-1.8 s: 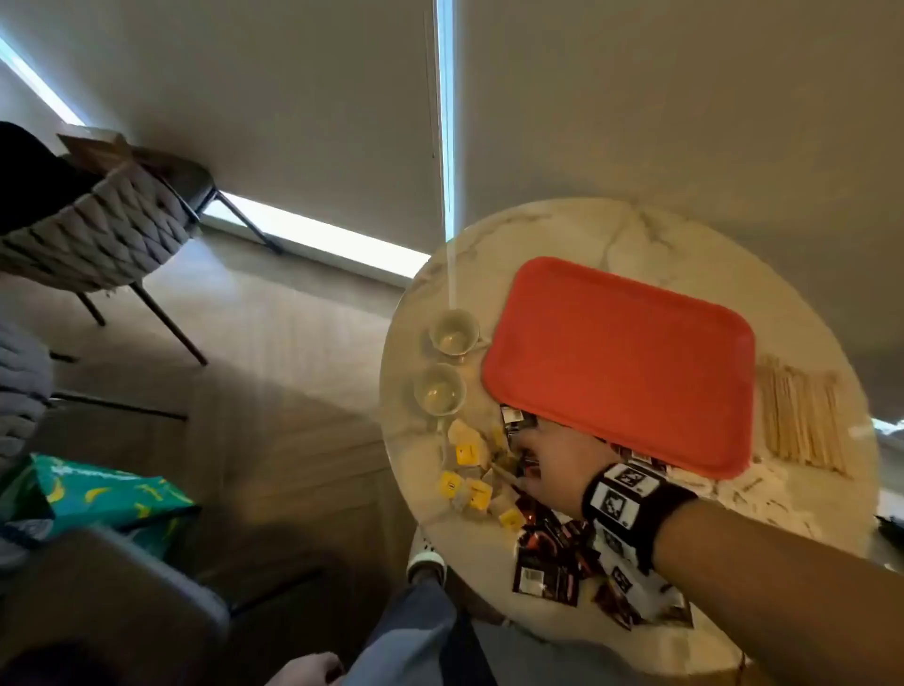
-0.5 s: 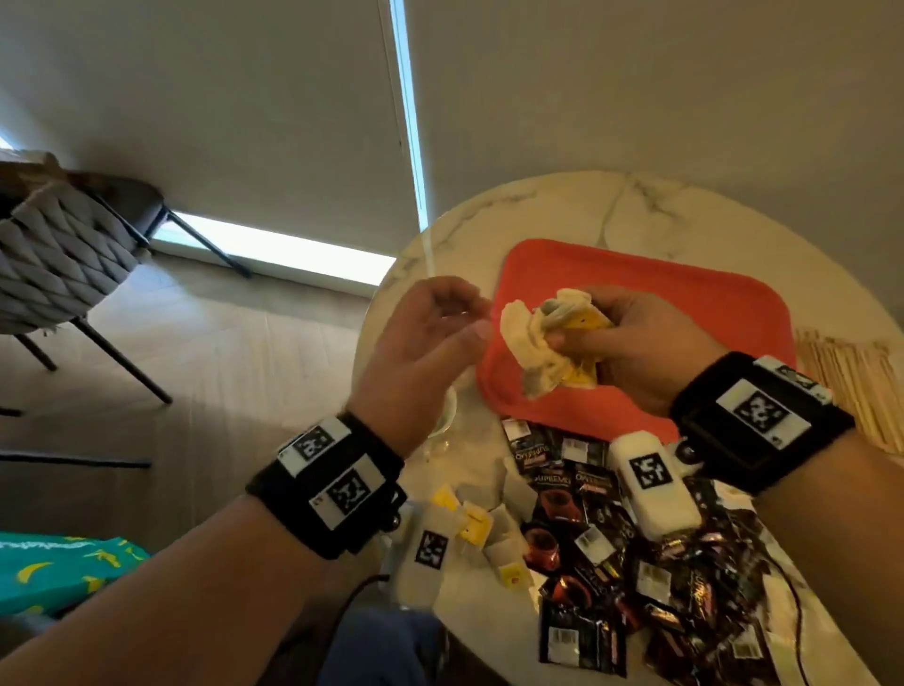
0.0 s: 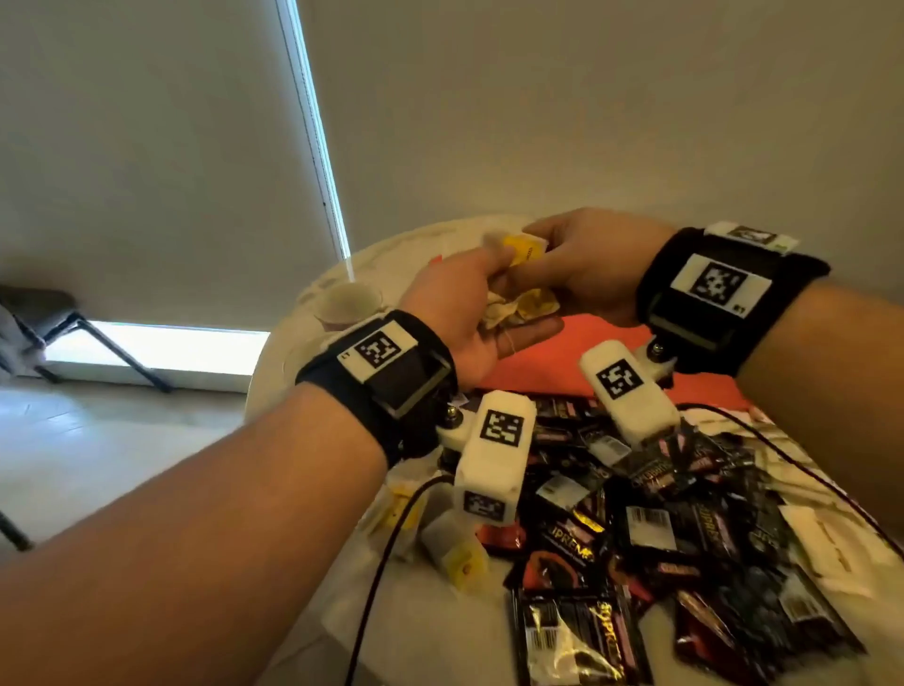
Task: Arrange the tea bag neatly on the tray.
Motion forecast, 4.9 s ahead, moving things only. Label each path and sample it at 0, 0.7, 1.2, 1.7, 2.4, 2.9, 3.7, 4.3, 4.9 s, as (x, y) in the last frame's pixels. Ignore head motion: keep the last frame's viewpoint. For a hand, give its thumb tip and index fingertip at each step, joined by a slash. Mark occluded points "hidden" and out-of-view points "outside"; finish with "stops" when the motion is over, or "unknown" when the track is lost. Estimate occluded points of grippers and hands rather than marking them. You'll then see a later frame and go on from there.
bunch of tea bags: (517, 287) (511, 249) (502, 288) (480, 255) (440, 215) (365, 187) (400, 213) (420, 233) (393, 202)
tea bag with yellow tag: hidden hidden hidden (492, 206) (479, 151) (449, 259) hidden hidden (443, 258)
white tea bag: hidden hidden hidden hidden hidden hidden hidden (431, 165) (427, 142)
left hand: (517, 256)/(538, 264) (503, 232)/(512, 231) (496, 252)/(512, 262) (494, 217)/(506, 215) (476, 180)/(469, 193) (377, 156)/(365, 159) (391, 169)/(424, 182) (383, 161)/(451, 212) (434, 172)/(420, 181)
right hand: (501, 293)/(498, 283) (556, 323)/(553, 299) (575, 376)/(555, 322) (498, 212)/(513, 206) (483, 172)/(480, 155) (455, 267)/(461, 265) (449, 185)/(452, 193) (439, 156)/(441, 162) (438, 152)/(435, 138)

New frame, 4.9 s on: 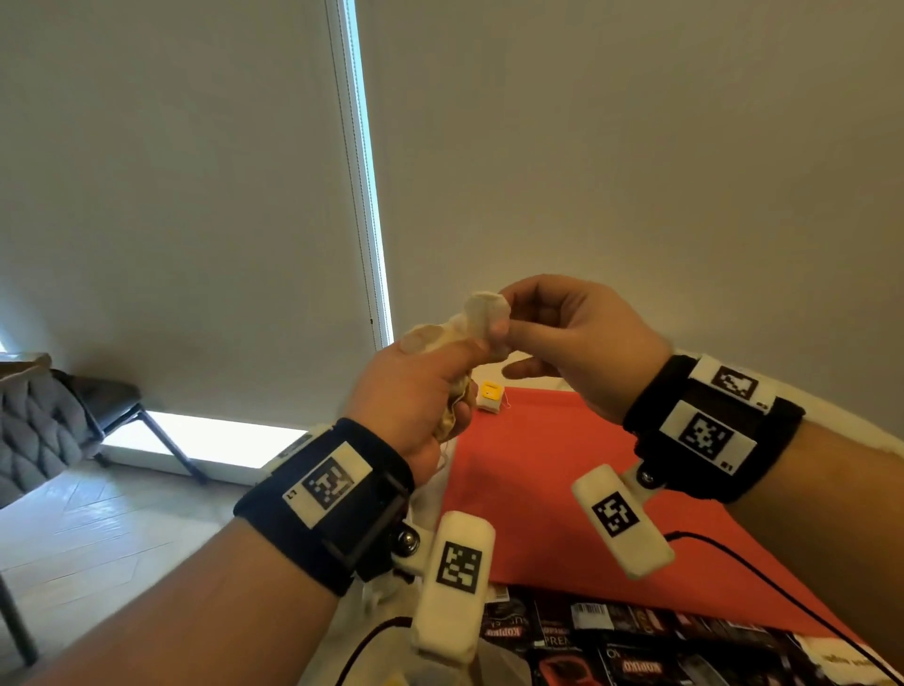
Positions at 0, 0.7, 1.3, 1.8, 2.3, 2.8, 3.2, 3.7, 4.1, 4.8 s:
bunch of tea bags: (449, 371) (418, 350) (424, 360) (479, 450) (457, 444) (428, 371) (411, 374) (421, 375) (462, 418) (476, 482)
white tea bag: (486, 317) (484, 407) stops
white tea bag: hidden hidden hidden (470, 366) (512, 324) (472, 327) (491, 416) (488, 423) hidden hidden
white tea bag: hidden hidden hidden hidden hidden hidden hidden hidden (470, 366) (490, 387)
left hand: (492, 343)/(476, 347) (445, 314)/(444, 333) (443, 322)/(448, 335) (519, 412)/(518, 393) (470, 355)/(482, 399) (458, 340)/(455, 343) (430, 327)/(427, 345) (441, 331)/(438, 349) (466, 391)/(494, 390) (504, 419)/(513, 419)
right hand: (497, 327)/(494, 313) (489, 416)/(496, 404) (490, 400)/(478, 388) (461, 366)/(469, 364) (513, 295)/(511, 298) (484, 349)/(487, 310) (505, 430)/(512, 412) (494, 423)/(499, 420) (496, 364)/(494, 369) (507, 416)/(507, 403)

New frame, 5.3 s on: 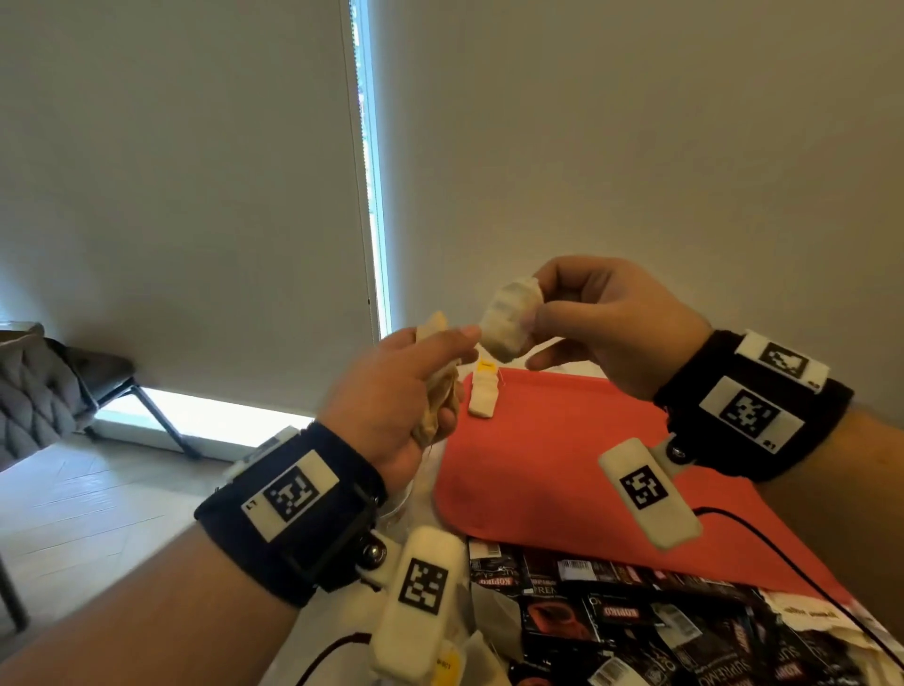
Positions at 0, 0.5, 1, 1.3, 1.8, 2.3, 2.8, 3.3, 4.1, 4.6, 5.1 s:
bunch of tea bags: (435, 389) (427, 354) (408, 347) (411, 346) (403, 343) (406, 342) (452, 396) (453, 430) hidden hidden (396, 325)
white tea bag: (510, 318) (483, 310) (474, 414) stops
white tea bag: hidden hidden hidden hidden hidden hidden (472, 350) (517, 357) (492, 288) (473, 320) (428, 291)
left hand: (474, 331)/(470, 344) (456, 313)/(453, 323) (433, 306)/(426, 325) (434, 303)/(429, 323) (430, 303)/(423, 325) (428, 298)/(427, 320) (458, 362)/(490, 368) (457, 340)/(506, 378) (454, 355)/(428, 336) (465, 290)/(463, 298) (409, 273)/(407, 280)
right hand: (523, 324)/(523, 315) (483, 339)/(501, 307) (485, 428)/(492, 405) (495, 404)/(502, 402) (501, 402)/(495, 416) (508, 379)/(500, 387) (479, 325)/(468, 343) (520, 347)/(511, 335) (507, 287)/(512, 284) (476, 325)/(478, 306) (499, 355)/(488, 334)

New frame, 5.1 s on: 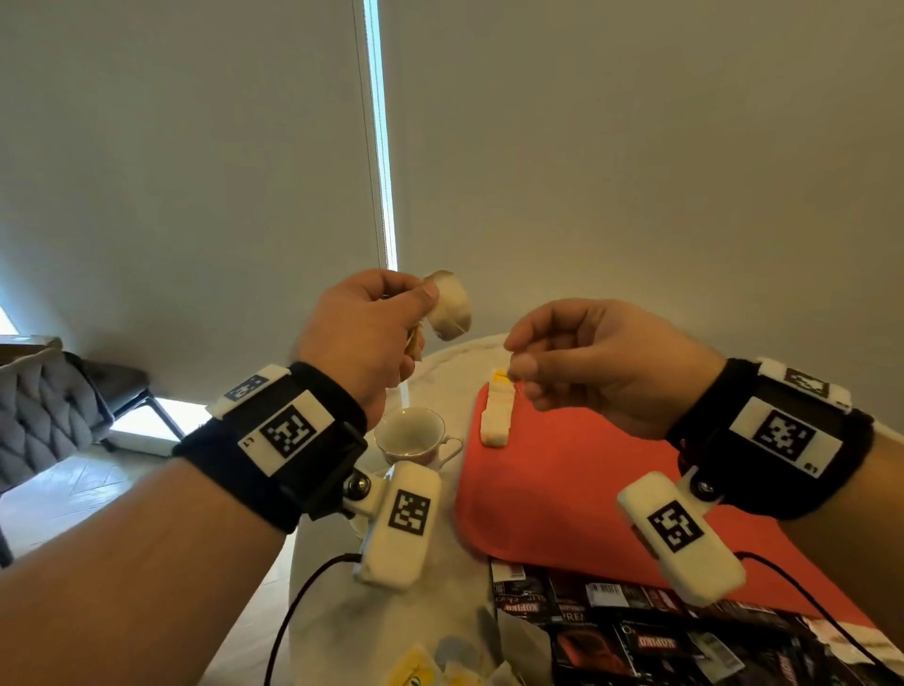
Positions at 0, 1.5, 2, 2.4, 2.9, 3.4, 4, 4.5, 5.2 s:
bunch of tea bags: (414, 339) (420, 368) (432, 384) (455, 395) (457, 406) (463, 416) (426, 398) (402, 386) (435, 394)
white tea bag: (448, 306) (496, 443) stops
white tea bag: hidden hidden hidden hidden (531, 355) (489, 379) (492, 354) (493, 458) (490, 459)
left hand: (427, 286)/(425, 293) (447, 319)/(446, 333) (436, 326)/(447, 342) (451, 350)/(442, 361) (459, 388)/(462, 356) (475, 371)/(493, 377) (472, 358)/(474, 364) (413, 357)/(409, 356) (423, 416)/(434, 377)
right hand: (524, 371)/(511, 349) (508, 443)/(513, 445) (517, 418)/(516, 420) (490, 418)/(516, 407) (523, 383)/(550, 385) (504, 383)/(510, 355) (496, 371)/(503, 343) (500, 465)/(518, 451) (511, 416)/(511, 418)

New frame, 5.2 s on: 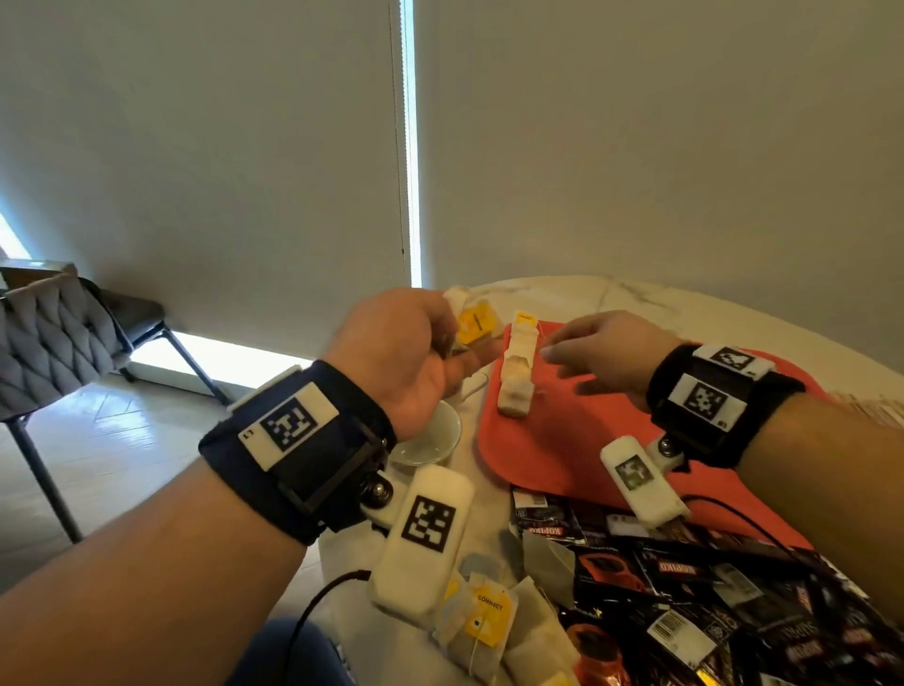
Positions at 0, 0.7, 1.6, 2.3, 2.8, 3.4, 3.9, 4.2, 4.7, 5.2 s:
white tea bag: hidden (541, 270) (533, 347) (512, 411) stops
tea bag with yellow tag: hidden (481, 390) (456, 332) (431, 327) (467, 328) (536, 293) (528, 405) (512, 423) stops
tea bag with yellow tag: (542, 648) (542, 648) (542, 648) (542, 648) (542, 648) (542, 648) (542, 648) (542, 648) (542, 648) (539, 674)
left hand: (458, 341)/(469, 304) (505, 357)/(507, 351) (486, 288)/(483, 296) (456, 286)/(453, 294) (470, 328)/(465, 307) (520, 312)/(505, 292) (401, 328)/(395, 324) (379, 343)/(372, 337) (428, 485)/(428, 485) (465, 663)/(463, 581)
right hand: (540, 353)/(539, 354) (549, 259)/(552, 260) (536, 363)/(552, 348) (533, 409)/(540, 410) (537, 337)/(524, 308) (542, 305)/(546, 288) (537, 426)/(560, 405) (525, 437)/(539, 424) (515, 399)/(539, 395) outside/(525, 603)

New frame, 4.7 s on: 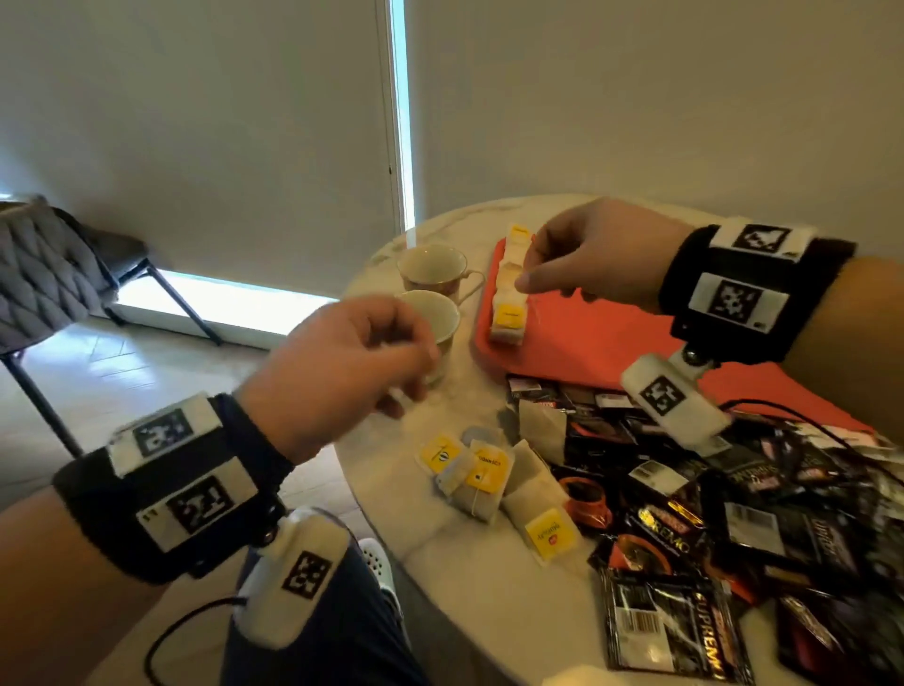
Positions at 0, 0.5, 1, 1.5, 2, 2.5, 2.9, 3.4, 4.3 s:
small bunch of yellow-tagged tea bags: (469, 470) (469, 466) (479, 469) (409, 362) (463, 460) (465, 322) (478, 318) (441, 291) (458, 264)
tea bag with yellow tag: (541, 512) (533, 515) (512, 460) (527, 335) (535, 384) (547, 298) (505, 336) (445, 298) (472, 286)
left hand: (431, 354)/(431, 353) (468, 501)/(464, 441) (484, 489)/(483, 449) (444, 376)/(442, 338) (492, 456)/(484, 422) (483, 327)/(492, 292) (516, 307)/(524, 297) (449, 261)/(464, 246) (503, 240)/(506, 220)
right hand: (511, 281)/(534, 278) (553, 570)/(520, 458) (518, 477)/(493, 445) (542, 358)/(542, 331) (545, 407)/(525, 353) (573, 322)/(537, 271) (529, 338)/(518, 266) (541, 223)/(545, 200) (517, 223)/(508, 174)

